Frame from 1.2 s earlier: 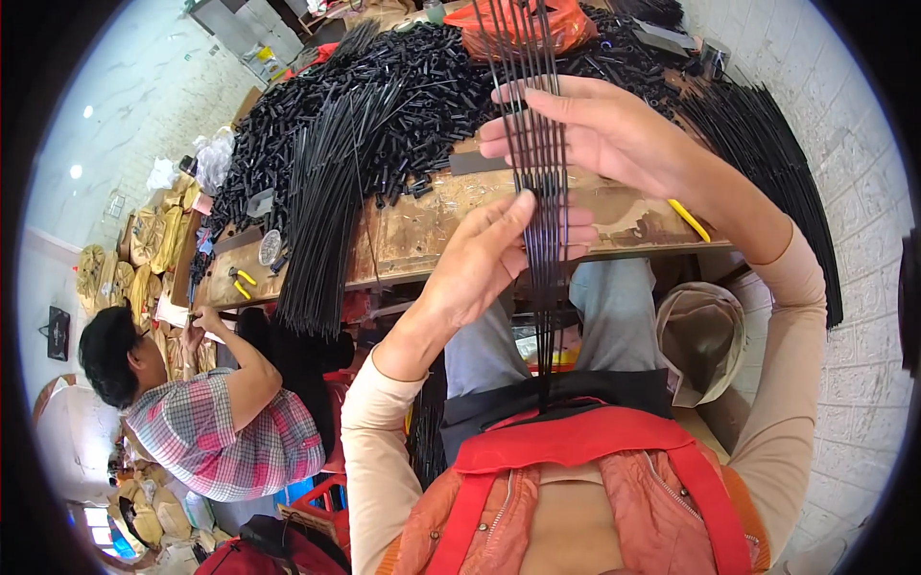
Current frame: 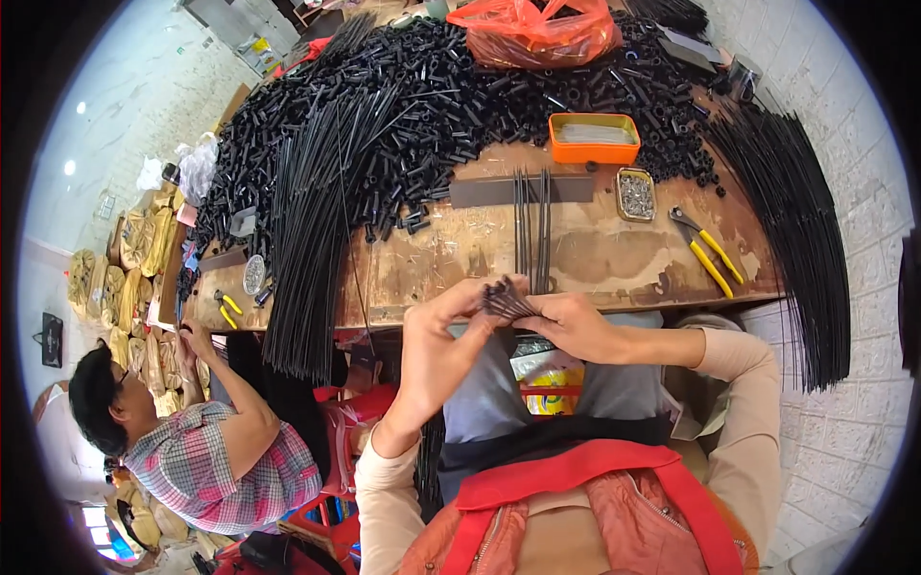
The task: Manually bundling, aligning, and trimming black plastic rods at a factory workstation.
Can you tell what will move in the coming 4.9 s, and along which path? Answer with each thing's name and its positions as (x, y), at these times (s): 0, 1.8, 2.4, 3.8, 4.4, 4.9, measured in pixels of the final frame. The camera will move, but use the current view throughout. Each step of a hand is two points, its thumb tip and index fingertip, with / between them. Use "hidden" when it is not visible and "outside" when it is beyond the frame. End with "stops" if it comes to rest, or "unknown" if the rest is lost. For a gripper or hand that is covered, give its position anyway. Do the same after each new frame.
bundle of thin black rods: (524, 266) (512, 283) (515, 266) (510, 300) stops
left hand: (494, 313)/(509, 290) (509, 307)/(511, 275) (518, 316)/(514, 271) (515, 282)/(521, 257) (518, 288)/(521, 259) (503, 278)/(512, 255)
right hand: (519, 326)/(507, 314) (551, 188)/(566, 195) (590, 128)/(587, 127) (593, 287)/(540, 263) (581, 301)/(544, 269) (616, 272)/(582, 250)

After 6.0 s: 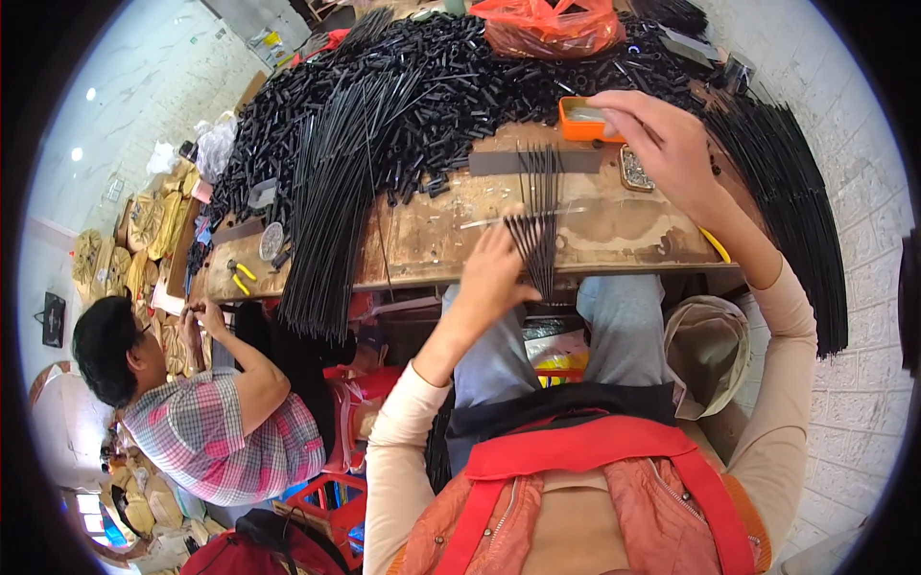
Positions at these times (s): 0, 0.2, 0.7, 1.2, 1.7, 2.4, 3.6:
thin silver wire: (524, 217) (532, 238) (548, 293) (543, 307) (550, 295) (559, 279) (572, 271)
left hand: (540, 295)/(549, 228) (551, 289)/(564, 233) (552, 283)/(569, 231) (528, 266)/(570, 230) unknown
right hand: (610, 136)/(592, 117) (611, 136)/(604, 129) (606, 119)/(604, 117) (584, 160)/(568, 149) (587, 160)/(570, 148) (581, 154)/(571, 146) (567, 145)/(563, 141)

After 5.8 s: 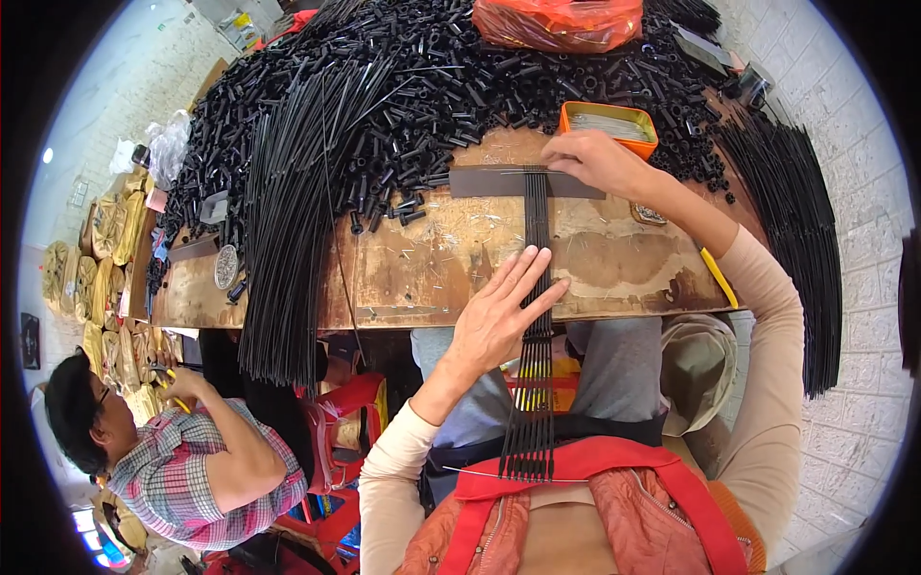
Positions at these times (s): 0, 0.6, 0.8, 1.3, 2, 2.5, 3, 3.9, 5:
bundle of thin black rods: hidden (536, 279) (543, 274) (633, 302) (587, 348) (554, 331) (549, 318) (556, 319) (557, 317)
right hand: (561, 166)/(553, 161) (544, 382)/(512, 327) (540, 341)/(527, 331) (788, 178)/(734, 47) (633, 252)/(592, 289) (551, 340)/(535, 333) (541, 336)/(532, 329) (549, 327)/(538, 323) (549, 327)/(538, 325)

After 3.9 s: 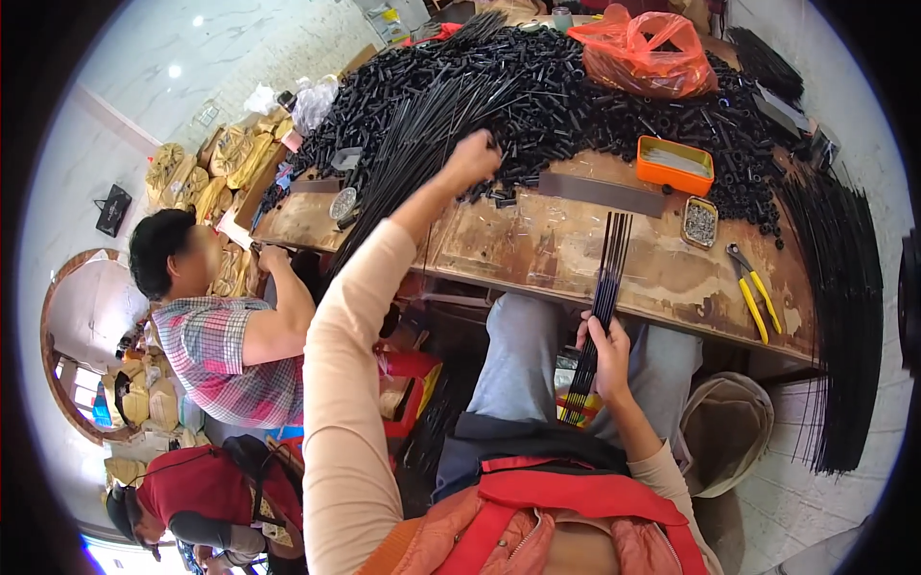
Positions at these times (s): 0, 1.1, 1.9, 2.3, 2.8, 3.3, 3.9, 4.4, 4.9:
black flanged plastic sleeve: hidden hidden (498, 343) (460, 350) (484, 333) hidden hidden (463, 386) (463, 376)
left hand: (498, 156)/(489, 148) (528, 182)/(521, 174) (488, 312)/(488, 301) (462, 329)/(461, 337) (502, 321)/(508, 319) (496, 180)/(497, 173) (461, 167)/(464, 162) (479, 365)/(474, 367) (491, 331)/(492, 331)

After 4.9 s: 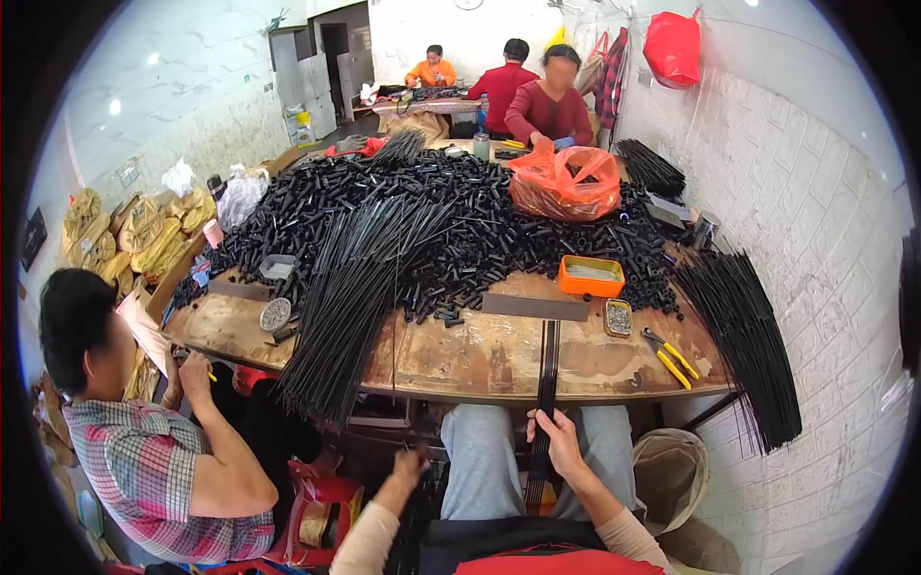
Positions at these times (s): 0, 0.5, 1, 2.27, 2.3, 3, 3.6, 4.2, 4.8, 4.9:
bundle of thin black rods: (545, 405) (539, 408) (543, 431) (556, 546) (555, 546) (558, 547) (556, 548) stops
black flanged plastic sleeve: (417, 493) (442, 468) hidden (468, 433) (464, 434) (472, 445) stops
slim black plastic tube: hidden hidden hidden (482, 409) (478, 409) (501, 429) stops
left hand: (418, 449)/(419, 449) (467, 448)/(466, 436) (588, 395)/(591, 387) (485, 413)/(489, 406) (482, 414)/(486, 407) (498, 435)/(504, 433) (499, 438)/(501, 429) (504, 440)/(504, 434) stops
right hand: (537, 414)/(526, 416) (538, 415)/(527, 414) (549, 422)/(526, 427) (530, 481)/(523, 480) (530, 481)/(523, 480) (531, 482)/(525, 482) (531, 482)/(524, 481) (530, 483)/(523, 480) stops

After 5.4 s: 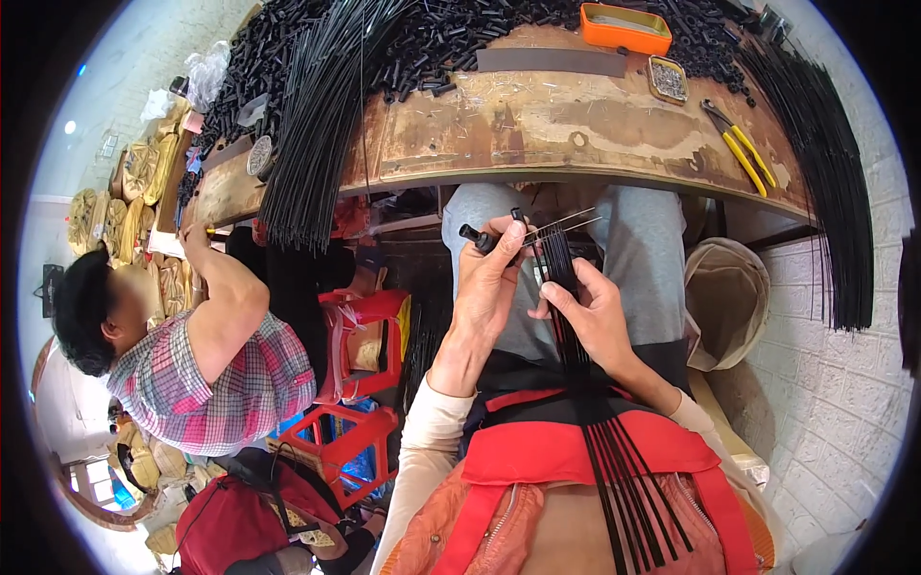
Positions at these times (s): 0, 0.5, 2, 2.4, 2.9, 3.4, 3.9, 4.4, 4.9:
black flanged plastic sleeve: (478, 239) (476, 261) (483, 260) (486, 263) (480, 264) (492, 266) (531, 203) (523, 203) (525, 192)
left hand: (516, 228)/(520, 226) (519, 245)/(523, 226) (526, 260)/(534, 235) (520, 257)/(528, 240) (520, 261)/(531, 247) (524, 248)/(540, 226) (527, 209)/(547, 194) (524, 212)/(524, 196) (526, 204)/(526, 183)
right hand: (547, 289)/(541, 271) (547, 285)/(543, 273) (552, 285)/(543, 278) (551, 288)/(543, 282) (553, 286)/(540, 281) (556, 280)/(540, 269) (556, 277)/(540, 263) stops

